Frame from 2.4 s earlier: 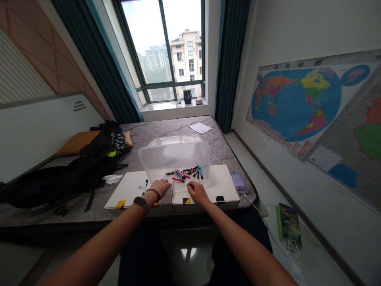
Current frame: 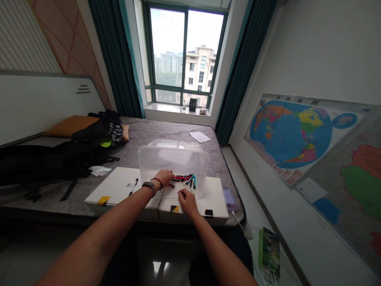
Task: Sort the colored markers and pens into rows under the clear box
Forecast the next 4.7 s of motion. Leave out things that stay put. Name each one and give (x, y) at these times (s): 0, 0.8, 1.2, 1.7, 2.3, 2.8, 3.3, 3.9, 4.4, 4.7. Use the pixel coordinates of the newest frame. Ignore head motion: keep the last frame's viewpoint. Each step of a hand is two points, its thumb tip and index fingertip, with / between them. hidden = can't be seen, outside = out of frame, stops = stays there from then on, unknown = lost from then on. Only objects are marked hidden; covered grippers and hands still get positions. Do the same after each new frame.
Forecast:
teal pen with black grip: hidden (166, 184) (170, 189) (171, 192) (169, 191) (170, 190) (168, 187) (170, 188) (167, 185) (162, 183)
left hand: (171, 179)/(172, 179) (167, 183)/(168, 183) (172, 189)/(169, 188) (172, 192)/(171, 190) (170, 190)/(169, 188) (170, 189)/(168, 187) (170, 189)/(167, 187) (171, 189)/(167, 188) (169, 187)/(171, 187) (162, 182)/(166, 186)
right hand: (180, 193)/(178, 195) (179, 193)/(178, 196) (179, 187)/(177, 188) (175, 182)/(173, 182) (176, 182)/(176, 183) (179, 185)/(178, 186) (179, 186)/(179, 186) (177, 184)/(178, 184) (171, 181)/(172, 180) (173, 179)/(171, 179)

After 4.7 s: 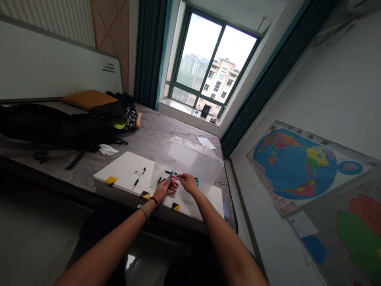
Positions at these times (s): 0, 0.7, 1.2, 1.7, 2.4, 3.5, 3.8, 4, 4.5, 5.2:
right hand: (181, 178)/(179, 178) (179, 177)/(177, 177) (189, 175)/(187, 173) (177, 173)/(175, 173) (176, 174)/(174, 175) (178, 177)/(174, 175) (178, 173)/(177, 173) (179, 174)/(177, 173) (178, 175)/(177, 175) (188, 189)/(187, 187)

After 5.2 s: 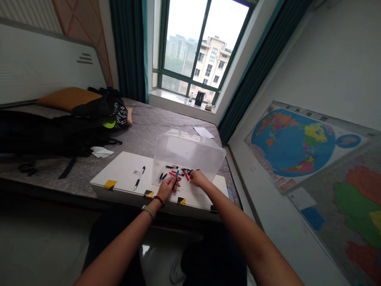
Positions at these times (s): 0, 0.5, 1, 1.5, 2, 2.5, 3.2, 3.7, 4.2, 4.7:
teal pen with black grip: (177, 176) (178, 177) (179, 178) (180, 177) (181, 176) (180, 177) (179, 175) (185, 179) (182, 173) (181, 179)
thin pen refill: hidden hidden (191, 167) (187, 166) (186, 166) (189, 166) (191, 185) (195, 186) stops
left hand: (177, 178)/(180, 181) (178, 178)/(180, 181) (179, 179)/(180, 181) (180, 179)/(181, 182) (180, 180)/(181, 181) (180, 180)/(181, 182) (180, 177)/(181, 179) (185, 181)/(184, 183) (184, 175)/(181, 174) (181, 181)/(179, 181)

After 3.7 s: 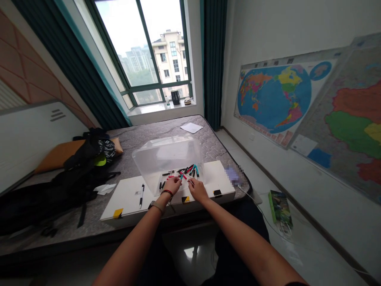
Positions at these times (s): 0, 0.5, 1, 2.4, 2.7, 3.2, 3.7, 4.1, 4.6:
black and clear pen: hidden hidden hidden hidden hidden hidden (185, 167) (180, 166) (171, 177)
left hand: (181, 181)/(181, 183) (176, 176)/(175, 177) (177, 182)/(176, 183) (170, 173)/(171, 172) (175, 169)/(176, 168) (183, 168)/(184, 170) (185, 170)/(183, 170) (181, 168)/(181, 167) (175, 176)/(174, 176)

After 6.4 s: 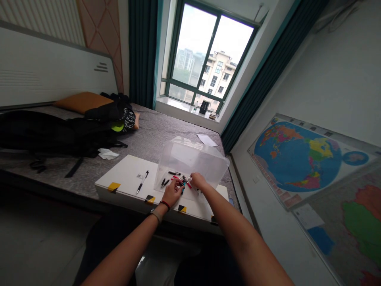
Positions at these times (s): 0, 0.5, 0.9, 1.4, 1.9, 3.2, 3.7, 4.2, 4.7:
black and clear pen: (179, 185) (180, 186) (183, 185) (184, 185) (184, 185) (185, 186) stops
right hand: (192, 181)/(191, 178) (194, 179)/(191, 177) (190, 184)/(190, 184) (190, 185)/(189, 184) (191, 185)/(189, 184) (191, 187)/(191, 186) (192, 184)/(193, 195) (194, 187)/(192, 191) (195, 190)/(192, 190)

